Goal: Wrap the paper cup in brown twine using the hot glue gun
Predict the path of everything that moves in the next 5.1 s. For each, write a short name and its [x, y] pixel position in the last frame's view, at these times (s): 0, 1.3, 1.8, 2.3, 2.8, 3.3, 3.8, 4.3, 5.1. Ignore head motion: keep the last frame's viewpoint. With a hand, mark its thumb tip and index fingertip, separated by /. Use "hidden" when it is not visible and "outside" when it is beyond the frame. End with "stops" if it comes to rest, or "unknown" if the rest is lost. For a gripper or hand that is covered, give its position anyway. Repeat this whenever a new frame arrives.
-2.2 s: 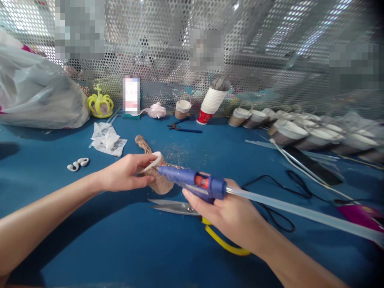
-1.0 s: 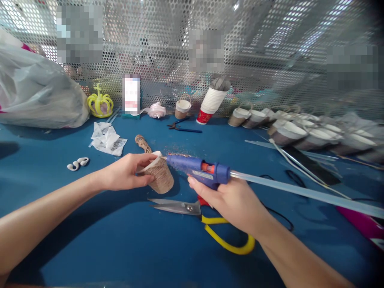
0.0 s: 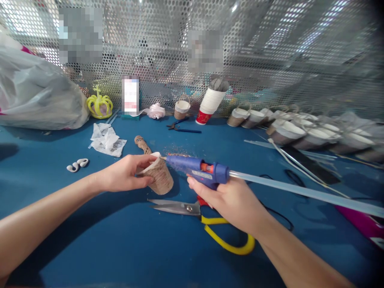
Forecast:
twine-wrapped paper cup: [158, 174] [157, 174] [158, 174] [158, 174] [157, 178] [157, 177] [158, 178] [158, 179] [156, 183]
blue hot glue gun: [201, 170] [217, 150] [196, 149] [203, 150] stops
left hand: [154, 179]/[163, 169] [153, 178]/[162, 166] [152, 176]/[159, 156] [152, 175]/[161, 159] [153, 178]/[164, 161] [153, 178]/[159, 171] [153, 177]/[160, 171] [152, 180]/[159, 173] [157, 176]/[153, 178]
right hand: [190, 179]/[192, 189] [200, 159]/[204, 167] [195, 148]/[203, 158] [168, 160]/[167, 166] [174, 159]/[174, 161] [173, 158]/[174, 161] [171, 158]/[171, 161] [168, 160]/[161, 155] [164, 167]/[157, 169]

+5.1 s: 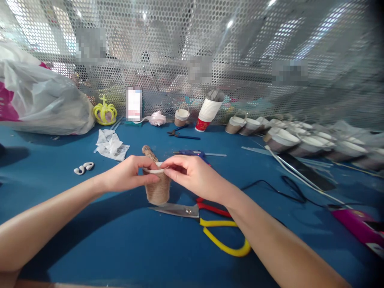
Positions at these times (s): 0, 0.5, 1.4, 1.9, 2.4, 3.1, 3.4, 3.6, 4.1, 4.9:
twine-wrapped paper cup: [157, 185] [156, 186] [151, 182] [151, 180] [155, 173] [157, 176] [160, 174] stops
blue hot glue gun: [196, 155] [196, 155] [196, 155] [196, 155] [196, 155] [192, 151] [198, 145] [200, 158] [199, 173] [193, 175]
bundle of brown twine: [151, 155] [151, 155] [155, 123] [156, 116] [143, 140] stops
left hand: [159, 178]/[155, 180] [159, 173]/[155, 179] [156, 168]/[149, 175] [156, 166]/[149, 172] [155, 160]/[149, 168] [155, 169]/[149, 178] [157, 168]/[153, 175] [158, 169]/[154, 177] [158, 170]/[157, 173] [158, 171]/[161, 161]
right hand: [165, 170]/[159, 171] [164, 172]/[158, 171] [153, 121]/[154, 118] [151, 123]/[151, 120] [185, 144]/[188, 146] [199, 161]/[199, 155] [196, 163]/[197, 165] [194, 178]/[191, 180] [189, 187]/[195, 197] [191, 184]/[190, 191]

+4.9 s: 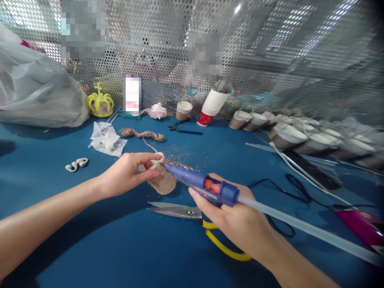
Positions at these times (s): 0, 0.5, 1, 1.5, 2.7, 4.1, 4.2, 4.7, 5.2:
blue hot glue gun: [205, 185] [203, 187] [206, 183] [207, 184] [200, 191] [199, 190] [203, 186] [207, 172] [202, 146]
left hand: [158, 171]/[162, 159] [158, 171]/[162, 159] [157, 172]/[162, 159] [157, 176]/[163, 159] [154, 178]/[163, 164] stops
right hand: [197, 188]/[195, 195] [195, 188]/[197, 198] [197, 185]/[194, 191] [196, 187]/[192, 193] [192, 193]/[195, 204] [191, 195]/[189, 200] [192, 191]/[195, 200] [193, 181]/[207, 197] [196, 149]/[202, 159]

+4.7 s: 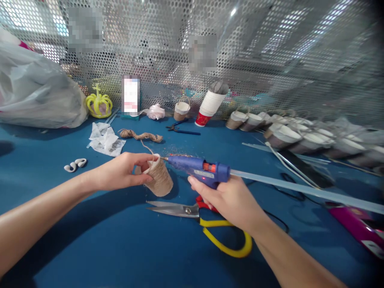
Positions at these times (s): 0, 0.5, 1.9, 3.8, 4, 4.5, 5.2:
blue hot glue gun: [203, 170] [199, 146] [190, 150] stops
bundle of brown twine: [140, 136] [140, 136] [153, 122] [161, 120] [162, 123] stops
left hand: [152, 178]/[160, 160] [153, 179]/[160, 161] [151, 175]/[159, 158] [151, 175]/[159, 165] [152, 175]/[159, 161] [150, 180]/[156, 173] [151, 175]/[152, 175]
right hand: [190, 179]/[203, 195] [194, 149]/[199, 159] [150, 105]/[151, 104] [149, 102]/[152, 106] [146, 126]/[156, 144] [154, 152]/[144, 155] [169, 157]/[173, 162]

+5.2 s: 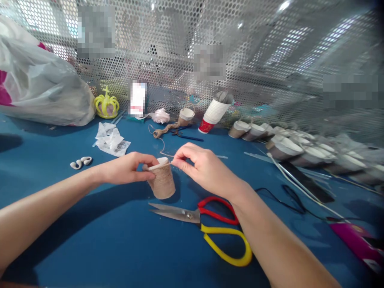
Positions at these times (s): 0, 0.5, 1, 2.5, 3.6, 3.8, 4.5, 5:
right hand: [175, 160]/[178, 166] [172, 161]/[175, 167] [174, 161]/[176, 166] [171, 166]/[176, 172] [169, 166]/[165, 157] [162, 173]/[159, 168] [159, 171]/[162, 172] [158, 174]/[161, 172]

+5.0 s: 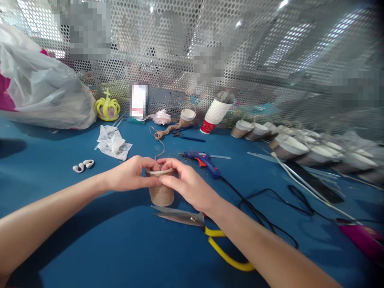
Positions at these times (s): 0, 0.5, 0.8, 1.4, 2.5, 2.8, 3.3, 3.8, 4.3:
twine-wrapped paper cup: [161, 186] [162, 186] [162, 186] [161, 185] [165, 180] [164, 179] stops
blue hot glue gun: [201, 158] [201, 158] [201, 158] [201, 158] [200, 158] [205, 143] [215, 185] [208, 189] [210, 190]
right hand: [161, 177]/[163, 175] [159, 175]/[164, 177] [160, 174]/[163, 176] [163, 178]/[163, 172] [204, 169]/[207, 169] [208, 158]/[208, 150] [196, 194]/[203, 200] [194, 197]/[197, 199] [195, 196]/[195, 198]

